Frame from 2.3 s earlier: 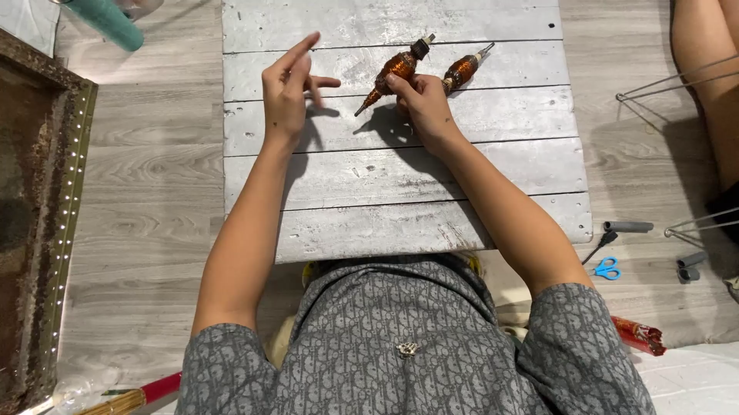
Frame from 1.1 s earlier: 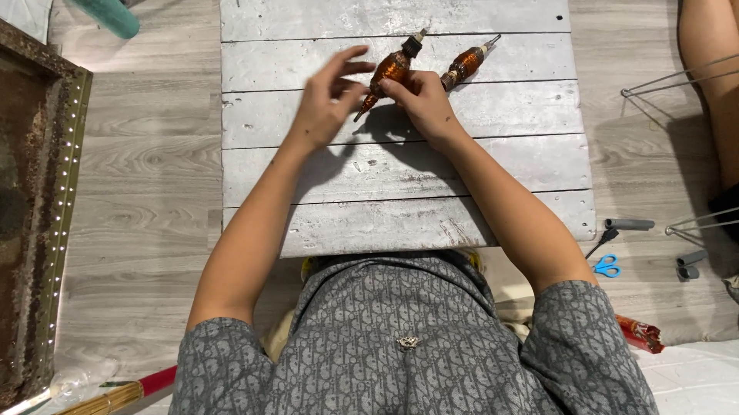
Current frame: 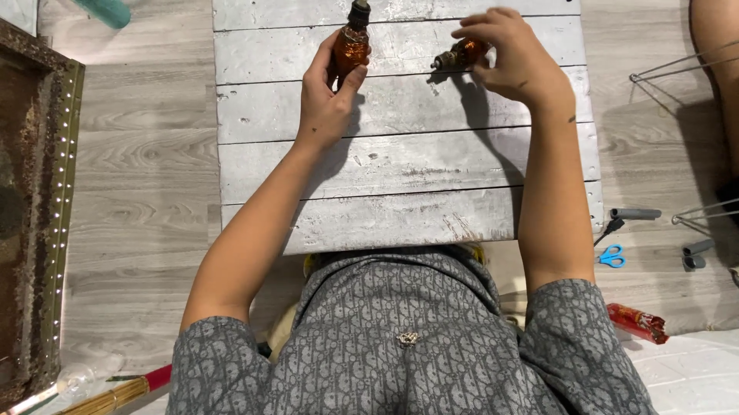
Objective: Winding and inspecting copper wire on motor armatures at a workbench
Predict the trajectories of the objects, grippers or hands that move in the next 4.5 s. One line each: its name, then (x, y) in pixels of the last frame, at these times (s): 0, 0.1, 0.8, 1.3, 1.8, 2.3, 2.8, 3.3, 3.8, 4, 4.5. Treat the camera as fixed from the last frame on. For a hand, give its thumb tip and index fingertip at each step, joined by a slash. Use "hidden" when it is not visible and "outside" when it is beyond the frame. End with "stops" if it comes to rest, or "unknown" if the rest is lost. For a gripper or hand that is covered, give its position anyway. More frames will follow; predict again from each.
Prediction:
copper-wound motor armature: (351, 48) (349, 49) (327, 38) (298, 25) (306, 27) (304, 29) (334, 48) (340, 59) (371, 87) (381, 97) (397, 113)
copper-wound motor armature: (468, 53) (466, 54) (486, 31) (475, 53) stops
left hand: (366, 64)/(347, 29) (364, 64)/(348, 32) (344, 48)/(337, 32) (314, 33)/(308, 18) (324, 37)/(312, 14) (323, 39)/(309, 14) (349, 63)/(337, 30) (346, 77)/(343, 43) (345, 98)/(366, 70) (352, 99)/(374, 74) (372, 97)/(402, 66)
right hand: (480, 63)/(455, 35) (477, 72)/(456, 39) (478, 47)/(471, 23) (479, 68)/(467, 39) (364, 193)/(349, 199) (414, 224)/(439, 249) (368, 90)/(377, 97) (389, 94)/(381, 98) (381, 85)/(375, 84) (401, 75)/(383, 80) (413, 60)/(410, 68)

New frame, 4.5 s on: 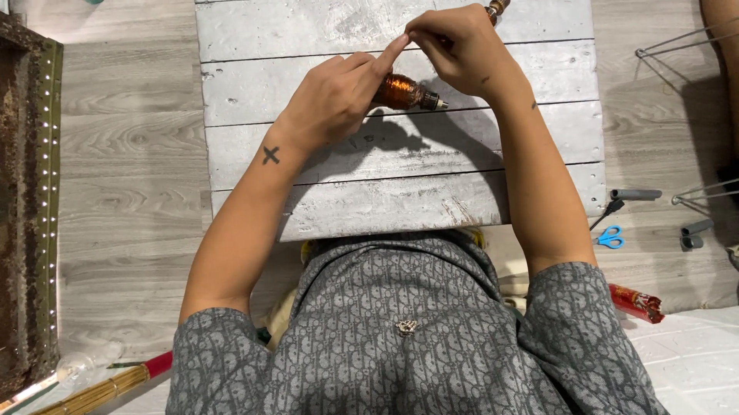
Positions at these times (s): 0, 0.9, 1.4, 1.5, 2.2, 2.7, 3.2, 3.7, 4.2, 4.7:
copper-wound motor armature: (396, 91) (359, 53) (365, 53) (344, 31) (364, 55) (383, 88) (350, 39) (363, 55) (394, 97) (301, 15)
left hand: (368, 74)/(401, 39) (334, 60)/(346, 10) (349, 54)/(346, 5) (315, 55)/outside (342, 70)/(337, 1) (343, 87)/(381, 29) (342, 65)/outside (334, 71)/(347, 5) (375, 106)/(387, 36) (314, 30)/(292, 9)
right hand: (413, 32)/(409, 41) (369, 79)/(365, 83) (387, 81)/(390, 83) (373, 91)/(373, 96) (391, 75)/(392, 84) (397, 62)/(390, 68) (374, 89)/(375, 93) (379, 87)/(375, 91) (400, 50)/(397, 63) (358, 89)/(359, 96)

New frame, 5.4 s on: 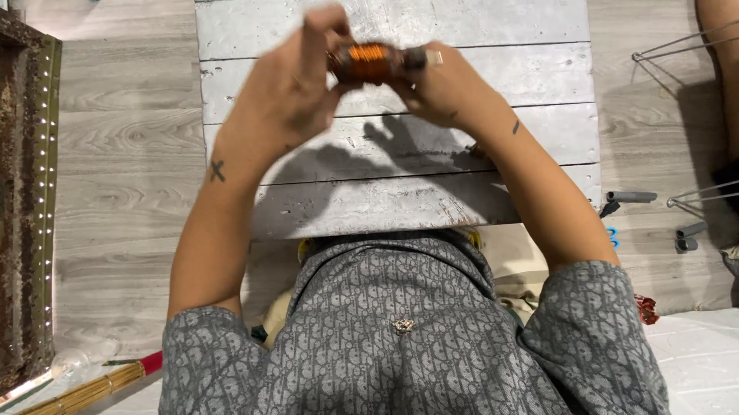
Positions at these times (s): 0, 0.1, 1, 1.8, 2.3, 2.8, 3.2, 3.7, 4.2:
copper-wound motor armature: (367, 62) (350, 33) (345, 64) (371, 108) (352, 77) (339, 61) (365, 101) (378, 107) (383, 100)
left hand: (352, 77)/(337, 30) (335, 54)/outside (329, 78)/(320, 47) (329, 98)/(349, 95) (328, 72)/(330, 67) (311, 71)/(307, 53) (335, 95)/(336, 89) (362, 102)/(355, 103) (346, 88)/(361, 96)
right hand: (394, 81)/(387, 69) (378, 92)/(374, 102) (392, 93)/(390, 102) (395, 63)/(389, 75) (380, 108)/(385, 115) (374, 134)/(381, 143) (379, 107)/(373, 108) (389, 72)/(376, 80) (393, 62)/(391, 67)

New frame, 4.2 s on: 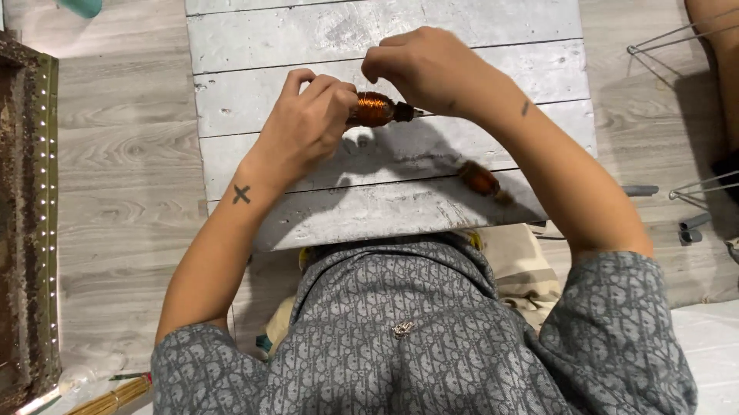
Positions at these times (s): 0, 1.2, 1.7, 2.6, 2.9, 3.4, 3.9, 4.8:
copper-wound motor armature: (371, 108) (348, 80) (372, 86) (372, 79) (378, 96) (371, 82) (313, 31) (283, 28)
copper-wound motor armature: (479, 179) (479, 179) (479, 179) (479, 179) (485, 128) (495, 42) (512, 25) (517, 13)
left hand: (333, 98)/(348, 106) (323, 74)/(323, 61) (344, 69)/(361, 69) (342, 68)/(362, 46) (336, 85)/(385, 50) (363, 100)/(373, 61) (334, 57)/(316, 12) (306, 38)/(296, 22)
right hand: (380, 70)/(378, 75) (383, 95)/(349, 84) (385, 48)/(379, 58) (388, 74)/(384, 83) (383, 63)/(379, 66) (476, 29)/outside outside/(518, 18) (519, 38)/(516, 2)

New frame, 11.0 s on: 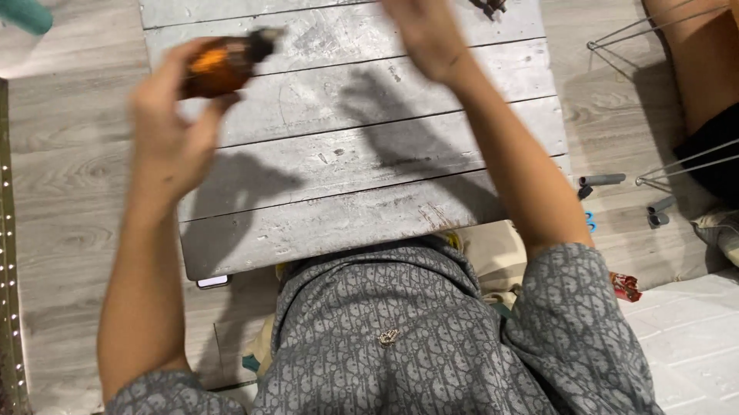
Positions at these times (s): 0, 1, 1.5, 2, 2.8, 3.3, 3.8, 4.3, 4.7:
copper-wound motor armature: (217, 67) (333, 73) (339, 60) (382, 113) (377, 113) (332, 73) (324, 57) (366, 105) (308, 53)
left hand: (238, 97)/(214, 43) (324, 95)/(312, 36) (328, 65)/(315, 20) (360, 95)/(365, 61) (353, 97)/(363, 61) (300, 79)/(309, 23) (314, 76)/(288, 14) (329, 97)/(345, 46) (275, 71)/(281, 12)
right hand: (351, 26)/(337, 3) (365, 80)/(350, 83) (362, 102)/(355, 105) (393, 54)/(381, 61) (382, 57)/(372, 59) (343, 90)/(342, 97) (350, 100)/(348, 100) (376, 66)/(367, 69) (344, 102)/(340, 109)

